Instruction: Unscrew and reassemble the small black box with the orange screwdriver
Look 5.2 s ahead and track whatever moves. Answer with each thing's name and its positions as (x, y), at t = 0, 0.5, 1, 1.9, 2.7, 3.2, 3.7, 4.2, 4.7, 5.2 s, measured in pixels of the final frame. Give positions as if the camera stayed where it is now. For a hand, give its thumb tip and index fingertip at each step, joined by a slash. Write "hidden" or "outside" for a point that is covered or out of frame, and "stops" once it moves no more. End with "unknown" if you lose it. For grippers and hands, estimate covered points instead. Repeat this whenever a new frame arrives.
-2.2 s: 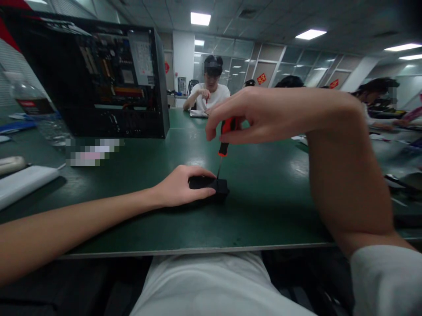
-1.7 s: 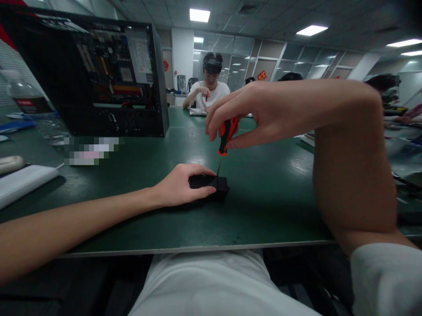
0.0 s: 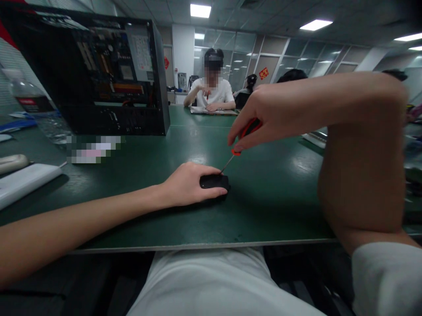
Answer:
orange and black screwdriver: (241, 145) (246, 147) (242, 147) (250, 147) (253, 155) (265, 171) (255, 172) (240, 180) (230, 178) (231, 176)
left hand: (226, 193)/(223, 178) (216, 193)/(218, 179) (217, 192)/(221, 178) (224, 197)/(225, 181) (224, 196)/(228, 184) (223, 194)/(229, 187) (222, 193)/(228, 183) (221, 193)/(229, 182) (206, 187)/(208, 173) (210, 188)/(211, 175)
right hand: (232, 152)/(231, 148) (248, 153)/(239, 150) (244, 153)/(234, 152) (251, 152)/(241, 151) (253, 162)/(245, 167) (260, 181)/(245, 180) (246, 185)/(266, 180) (230, 191)/(242, 190) (228, 186)/(220, 180) (230, 182)/(217, 176)

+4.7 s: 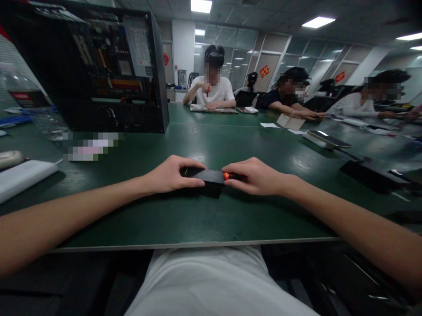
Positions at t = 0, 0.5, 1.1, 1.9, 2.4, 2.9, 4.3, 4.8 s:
orange and black screwdriver: (229, 176) (230, 174) (241, 164) (226, 178) (215, 189) stops
small black box with green circuit board: (208, 186) (210, 188) (208, 184) (203, 182) (249, 133) (316, 148) (322, 152) (322, 152)
flat black box lid: (206, 176) (209, 176) (206, 158) (192, 165) (198, 175) (199, 177) (215, 181) (262, 125)
left hand: (204, 185)/(206, 170) (209, 186)/(210, 172) (207, 163)/(207, 161) (196, 169)/(196, 169) (197, 170)/(197, 171) (200, 171)/(199, 175) (208, 186)/(217, 186) (207, 184)/(217, 170)
right hand: (227, 184)/(219, 178) (229, 180)/(216, 174) (236, 171)/(233, 169) (206, 203)/(199, 174) (248, 140)/(249, 122) (311, 147)/(320, 148) (216, 197)/(207, 178) (261, 129)/(258, 133)

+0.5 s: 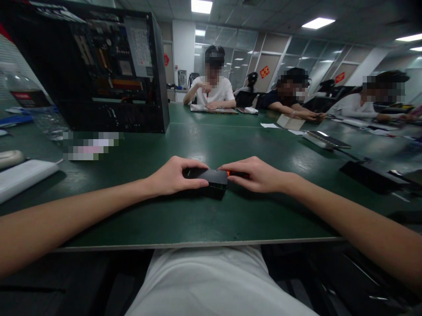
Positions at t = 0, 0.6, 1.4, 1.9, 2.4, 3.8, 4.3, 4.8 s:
orange and black screwdriver: (230, 174) (242, 164) (227, 178) (215, 189) stops
small black box with green circuit board: (210, 188) (209, 184) (203, 182) (250, 133) (316, 149) (322, 153) stops
flat black box lid: (210, 176) (207, 158) (192, 165) (198, 175) (200, 177) (216, 181) (263, 125) (319, 136)
left hand: (209, 186)/(210, 173) (207, 163)/(207, 161) (196, 169)/(196, 169) (197, 170)/(198, 171) (200, 171)/(199, 175) (208, 186)/(217, 186) (208, 184)/(218, 170) (208, 184)/(217, 172)
right hand: (230, 180)/(216, 174) (236, 171)/(233, 169) (207, 203)/(200, 174) (249, 141)/(249, 122) (311, 147)/(320, 149) (217, 197)/(207, 178) (262, 129)/(258, 133) (315, 141)/(319, 140)

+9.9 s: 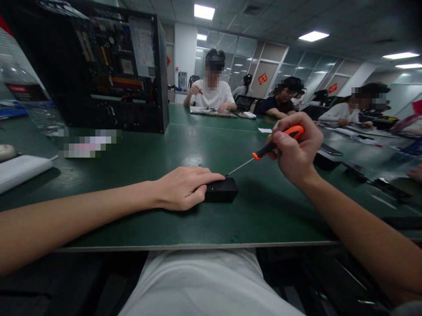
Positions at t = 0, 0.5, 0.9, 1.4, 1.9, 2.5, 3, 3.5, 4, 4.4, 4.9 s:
orange and black screwdriver: (266, 150) (263, 151) (263, 152) (262, 151) (260, 149) (232, 144) (240, 144) stops
left hand: (207, 189)/(225, 181) (206, 190)/(224, 181) (207, 189)/(224, 181) (207, 189)/(225, 180) (207, 189)/(224, 180) (226, 191)/(228, 179) (225, 190)/(229, 179) (224, 192)/(228, 177) (223, 195)/(226, 179) (222, 198)/(224, 181) (220, 195)/(220, 182)
right hand: (270, 132)/(277, 135) (267, 136)/(274, 137) (268, 136)/(274, 137) (267, 135)/(273, 135) (264, 136)/(268, 135) (221, 137)/(222, 140) (239, 145)/(224, 145) (235, 145)/(228, 148) (237, 144)/(225, 147) (238, 150)/(224, 148) (238, 146)/(229, 147)

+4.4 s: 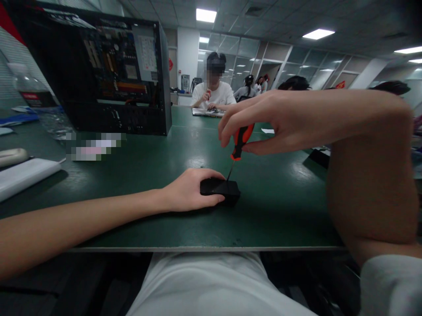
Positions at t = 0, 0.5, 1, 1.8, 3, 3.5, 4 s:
orange and black screwdriver: (239, 146) (238, 146) (232, 151) (231, 153) (227, 150) (231, 150) (234, 158)
left hand: (224, 199)/(226, 182) (222, 196)/(222, 183) (223, 199)/(224, 184) (223, 193)/(225, 182) (217, 186)/(221, 194) stops
right hand: (239, 151)/(224, 150) (239, 148)/(229, 148) (231, 154)/(221, 158) (233, 156)/(218, 159) (224, 137)/(229, 138) (222, 143)/(227, 137) (221, 149)/(224, 143)

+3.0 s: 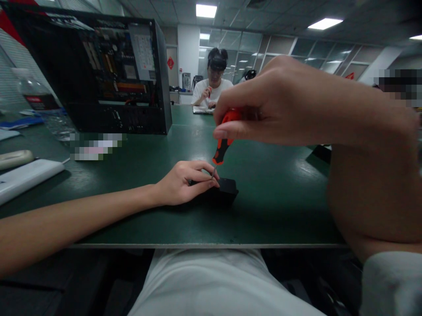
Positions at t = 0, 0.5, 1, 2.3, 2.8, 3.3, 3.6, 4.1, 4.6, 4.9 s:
orange and black screwdriver: (222, 147) (226, 147) (229, 155) hidden hidden hidden (256, 158) (249, 156) stops
small black box: (220, 190) (219, 191) (219, 191) (216, 191) (213, 188) (205, 182) stops
left hand: (215, 184)/(220, 191) (215, 184)/(220, 191) (216, 186)/(221, 191) (213, 186)/(222, 191) (225, 199)/(221, 190) (215, 187)/(217, 177) stops
right hand: (217, 133)/(225, 135) (215, 140)/(222, 134) (215, 145)/(220, 140) unknown

